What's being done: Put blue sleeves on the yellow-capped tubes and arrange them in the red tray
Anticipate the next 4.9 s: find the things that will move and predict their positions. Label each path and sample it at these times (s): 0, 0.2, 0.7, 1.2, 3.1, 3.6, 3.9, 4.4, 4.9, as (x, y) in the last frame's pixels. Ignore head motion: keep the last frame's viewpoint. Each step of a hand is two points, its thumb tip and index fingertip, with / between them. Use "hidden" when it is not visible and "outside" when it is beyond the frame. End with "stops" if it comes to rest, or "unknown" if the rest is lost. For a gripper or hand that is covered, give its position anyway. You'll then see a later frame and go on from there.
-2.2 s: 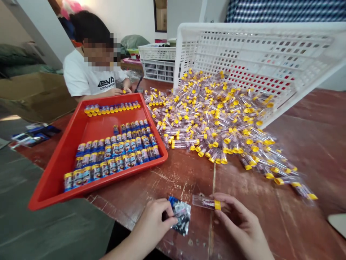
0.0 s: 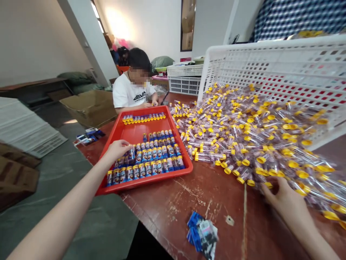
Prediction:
clear tube with yellow cap: hidden (277, 192) (264, 218) (250, 224) (223, 246) outside outside (125, 155) (123, 161)
blue printed sleeve: hidden hidden (205, 232) (206, 231) (211, 245) outside outside (124, 156) hidden
left hand: (134, 147)/(130, 148) (140, 153)/(138, 154) outside/(203, 233) (199, 231)/(199, 229) (219, 258)/(227, 244) outside outside (130, 147)/(126, 147) (198, 229)/(194, 224)
right hand: (261, 184)/(269, 183) (280, 198)/(286, 195) (273, 230)/(273, 222) (259, 235)/(257, 228) (233, 252)/(225, 234) unknown

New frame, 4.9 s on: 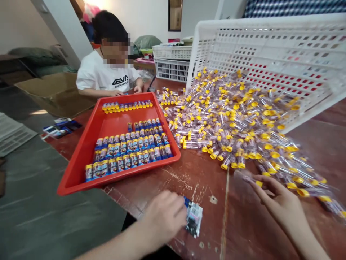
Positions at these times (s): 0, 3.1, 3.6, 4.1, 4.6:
clear tube with yellow cap: (249, 179) (192, 233) (97, 151) stops
clear tube with yellow cap: hidden hidden hidden (257, 177) (234, 201)
blue printed sleeve: (192, 214) (188, 232) (100, 153) hidden hidden
left hand: (184, 213)/(180, 209) (204, 242)/(205, 223) (102, 142)/(98, 146) (189, 221)/(188, 217) (184, 217)/(184, 221)

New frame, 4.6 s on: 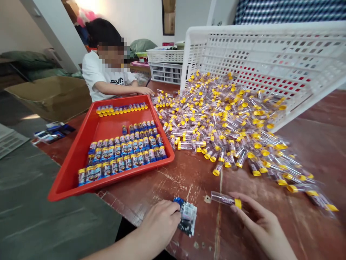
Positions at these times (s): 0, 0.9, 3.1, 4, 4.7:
clear tube with yellow cap: (226, 200) (203, 223) (187, 224) (89, 157) (89, 157)
clear tube with yellow cap: hidden hidden hidden (221, 185) (223, 200)
blue printed sleeve: (185, 214) (182, 218) (182, 225) hidden hidden
left hand: (178, 218)/(178, 222) (186, 222)/(193, 220) (189, 228)/(192, 214) unknown
right hand: (232, 208)/(229, 196) (213, 228)/(209, 219) (210, 210)/(195, 194) (225, 189)/(225, 183) (230, 206)/(226, 197)

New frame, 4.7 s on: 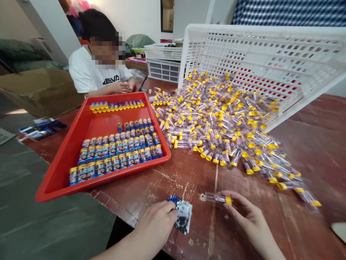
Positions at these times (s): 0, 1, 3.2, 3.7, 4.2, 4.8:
clear tube with yellow cap: (218, 198) (211, 204) (190, 237) (70, 150) (72, 153) (74, 158)
blue printed sleeve: (182, 214) (180, 212) (187, 238) (70, 153) hidden hidden
left hand: (173, 217)/(175, 222) (175, 207)/(173, 214) (201, 240)/(199, 231) (75, 143)/(71, 143) (108, 149)/(107, 151) (173, 219)/(172, 224)
right hand: (224, 204)/(221, 195) (220, 212)/(215, 201) (192, 233)/(178, 218) unknown

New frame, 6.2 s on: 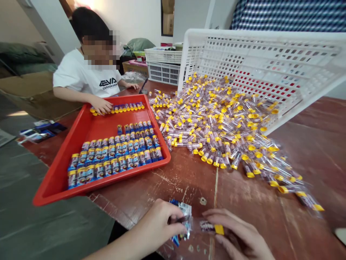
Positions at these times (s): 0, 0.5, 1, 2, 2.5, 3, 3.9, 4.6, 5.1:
clear tube with yellow cap: (212, 227) (183, 237) (220, 219) (199, 237) (199, 239) (197, 237) (146, 126) (147, 135) (147, 135)
clear tube with yellow cap: hidden hidden hidden hidden hidden hidden hidden (209, 171) (211, 208)
blue printed sleeve: (180, 214) (182, 213) (182, 212) (193, 236) (193, 238) (192, 237) hidden hidden hidden
left hand: (183, 227)/(174, 233) (191, 204)/(190, 221) (187, 217)/(187, 220) (200, 251)/(202, 230) (208, 253)/(204, 230) (204, 252)/(204, 230) (156, 124)/(154, 126) (174, 226)/(176, 220) (172, 217)/(168, 220)
right hand: (219, 232)/(211, 219) (192, 242)/(187, 225) (231, 223)/(225, 208) (210, 237)/(200, 224) unknown

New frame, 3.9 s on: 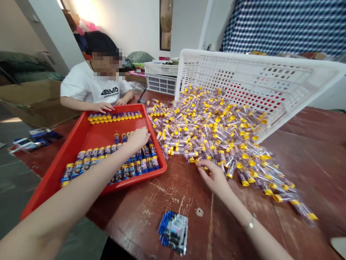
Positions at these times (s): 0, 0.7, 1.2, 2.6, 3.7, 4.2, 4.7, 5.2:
clear tube with yellow cap: (144, 136) (144, 145) (144, 145) (144, 145) (144, 145) hidden hidden hidden
clear tube with yellow cap: hidden (204, 181) (208, 220) (187, 245) (179, 234) (147, 136) (150, 141) (150, 141)
clear tube with yellow cap: hidden hidden hidden hidden hidden hidden (204, 159) (208, 217)
blue printed sleeve: (174, 230) (174, 230) (176, 229) (179, 243) (173, 236) (147, 139) hidden hidden
left hand: (154, 133)/(151, 136) (170, 241)/(172, 235) (168, 232)/(164, 235) (188, 256)/(194, 240) (178, 225)/(180, 217) (147, 134)/(144, 135) (173, 241)/(175, 236) (173, 237)/(170, 241)
right hand: (198, 169)/(196, 167) (208, 187)/(207, 179) (216, 230)/(213, 217) (199, 249)/(190, 228) (197, 241)/(183, 221) (205, 160)/(205, 158) (206, 164)/(205, 159) (218, 226)/(215, 213)

